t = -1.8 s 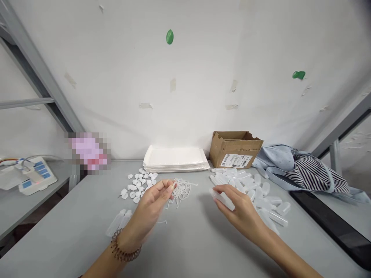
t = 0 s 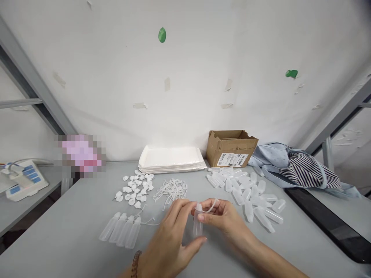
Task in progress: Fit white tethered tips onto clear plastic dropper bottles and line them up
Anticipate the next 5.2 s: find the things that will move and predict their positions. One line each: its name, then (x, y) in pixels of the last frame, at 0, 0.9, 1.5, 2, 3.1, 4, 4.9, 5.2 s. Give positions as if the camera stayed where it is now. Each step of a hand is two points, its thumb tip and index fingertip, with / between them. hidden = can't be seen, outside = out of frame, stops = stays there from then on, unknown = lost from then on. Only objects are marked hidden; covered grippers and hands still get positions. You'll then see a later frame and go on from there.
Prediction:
clear plastic dropper bottle: (198, 221) (160, 239) (138, 233) (139, 233) (140, 226) hidden (141, 228) (141, 228)
white tethered tip: (199, 207) (163, 224) (145, 220) (146, 219) (142, 210) hidden (146, 215) (146, 215)
white tethered tip: hidden hidden hidden hidden hidden hidden (173, 181) (169, 171)
left hand: (200, 238)/(201, 208) (155, 257)/(165, 227) (136, 255)/(147, 223) (139, 254)/(147, 217) (137, 245)/(143, 213) (171, 196)/(173, 199) (175, 179)/(176, 183) (170, 171)/(171, 172)
right hand: (198, 217)/(197, 211) (182, 226)/(181, 233) (164, 220)/(162, 228) (161, 224)/(158, 223) (140, 246)/(137, 215) (219, 181)/(213, 179) (213, 187)/(208, 187) (214, 183)/(209, 187)

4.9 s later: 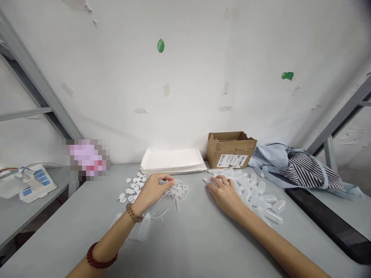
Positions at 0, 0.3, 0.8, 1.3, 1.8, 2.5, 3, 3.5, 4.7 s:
clear plastic dropper bottle: (211, 182) (211, 183) (211, 186) (201, 202) (201, 206) (199, 212) (187, 233) (156, 237) (150, 227)
white tethered tip: (173, 182) (170, 173) (160, 164) (181, 184) (192, 205) (195, 199) (187, 217) (160, 221) (154, 217)
left hand: (175, 180)/(176, 184) (170, 173)/(171, 174) (154, 161)/(155, 160) (180, 185)/(180, 185) (192, 209)/(195, 204) (200, 226)/(198, 198) (184, 245)/(192, 224) (149, 247)/(165, 221) (154, 227)/(162, 205)
right hand: (213, 188)/(208, 188) (214, 184)/(209, 188) (211, 188)/(207, 186) (201, 207)/(200, 197) (203, 212)/(198, 200) (201, 205)/(193, 204) (194, 219)/(192, 204) (175, 223)/(176, 230) (196, 196)/(193, 194)

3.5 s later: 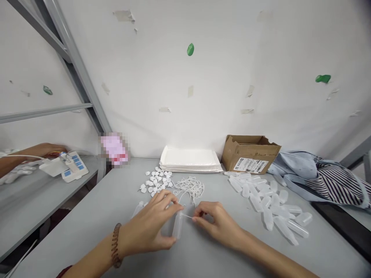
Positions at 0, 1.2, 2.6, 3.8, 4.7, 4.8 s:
clear plastic dropper bottle: (177, 227) (171, 218) stops
white tethered tip: (180, 213) (173, 209) stops
clear plastic dropper bottle: hidden (226, 182) (232, 181) (214, 208) (219, 209) (218, 210)
white tethered tip: hidden hidden (198, 168) (206, 195) (214, 198) (214, 198)
left hand: (169, 235)/(185, 214) (175, 218)/(181, 199) (201, 163)/(201, 166) (206, 197)/(210, 199) (216, 216)/(219, 196) (219, 220)/(219, 197)
right hand: (194, 218)/(195, 224) (215, 195)/(212, 193) (236, 186)/(231, 183) (215, 213)/(209, 193) (221, 207)/(213, 200) (221, 205)/(214, 200)

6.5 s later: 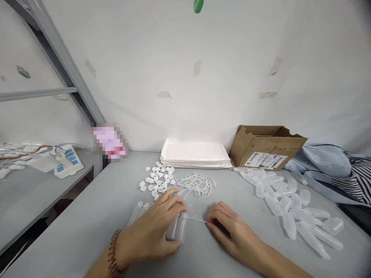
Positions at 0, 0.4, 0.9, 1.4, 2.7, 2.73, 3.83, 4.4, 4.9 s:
clear plastic dropper bottle: hidden hidden (247, 176) (247, 176) (226, 219) (225, 218) (219, 218) (222, 227) (208, 246)
white tethered tip: hidden hidden hidden hidden (213, 212) (213, 212) (218, 215) (221, 216) (209, 227)
left hand: (171, 240)/(187, 218) (175, 238)/(187, 218) (177, 198)/(180, 196) (180, 190)/(179, 196) (209, 216)/(216, 216) (209, 216)/(216, 216) (218, 226)/(221, 214) (217, 234)/(229, 220) (200, 260)/(213, 235)
right hand: (210, 222)/(208, 228) (210, 225)/(206, 226) (244, 194)/(239, 190) (257, 181)/(251, 179) (228, 226)/(223, 214) (228, 227)/(223, 215) (228, 229)/(222, 215) (222, 229)/(221, 220) (221, 229)/(221, 241)

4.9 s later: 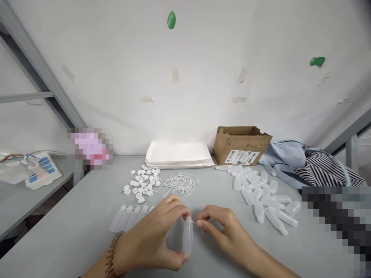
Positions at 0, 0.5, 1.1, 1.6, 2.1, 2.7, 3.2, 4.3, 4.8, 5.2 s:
clear plastic dropper bottle: (187, 237) (171, 225) (170, 224) (170, 226) (175, 229) stops
white tethered tip: (189, 220) (174, 212) (175, 211) (175, 213) (175, 213) (175, 213) (175, 213) (175, 213) hidden hidden
clear plastic dropper bottle: (222, 168) (222, 168) (222, 168) (222, 168) (222, 168) (222, 168) (224, 171) (206, 198) (202, 203) (203, 205)
white tethered tip: hidden hidden hidden hidden hidden hidden (171, 173) (186, 192) (192, 199) (195, 201)
left hand: (179, 250)/(191, 226) (165, 234)/(177, 216) (165, 235)/(175, 217) (175, 253)/(178, 208) (179, 190)/(184, 192) (180, 191)/(182, 198) (174, 172)/(172, 174) (188, 187)/(188, 192) (195, 195)/(196, 203) (197, 198)/(195, 195)
right hand: (199, 220)/(198, 231) (198, 215)/(190, 218) (196, 216)/(190, 221) (197, 216)/(190, 216) (231, 178)/(226, 175) (232, 174)/(220, 167) (233, 175)/(224, 173) (209, 203)/(203, 192) (206, 209)/(199, 197) (207, 209)/(198, 199)

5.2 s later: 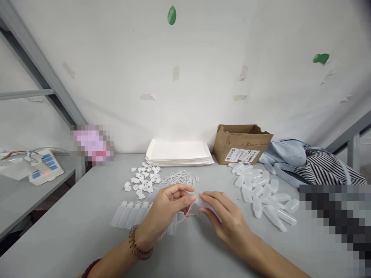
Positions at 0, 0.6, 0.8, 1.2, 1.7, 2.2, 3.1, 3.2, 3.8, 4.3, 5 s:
clear plastic dropper bottle: (202, 202) (201, 203) (200, 203) (198, 205) (204, 207) (192, 222) (181, 223) stops
white tethered tip: (194, 198) (195, 200) (194, 201) (198, 200) (201, 193) (193, 206) (182, 210) stops
clear plastic dropper bottle: hidden hidden hidden hidden (240, 181) (240, 181) (240, 181) (240, 181) (240, 181) (241, 181) (233, 175)
white tethered tip: hidden hidden hidden hidden hidden hidden hidden hidden hidden (187, 193) (178, 182)
left hand: (196, 195)/(195, 192) (196, 195)/(197, 197) (196, 196)/(198, 200) (198, 203)/(201, 197) (205, 225)/(203, 191) (187, 235)/(196, 212) (178, 240)/(182, 214) (179, 242)/(182, 214) (187, 199)/(189, 202) (188, 199)/(187, 206) (179, 182)/(177, 186)
right hand: (206, 206)/(197, 196) (206, 208)/(197, 198) (205, 209)/(196, 198) (205, 211)/(198, 195) (206, 204)/(196, 195) (206, 200)/(201, 195) (201, 209)/(198, 216) (201, 209)/(198, 216) (247, 179)/(244, 181) (247, 188)/(247, 188) (231, 175)/(227, 172)

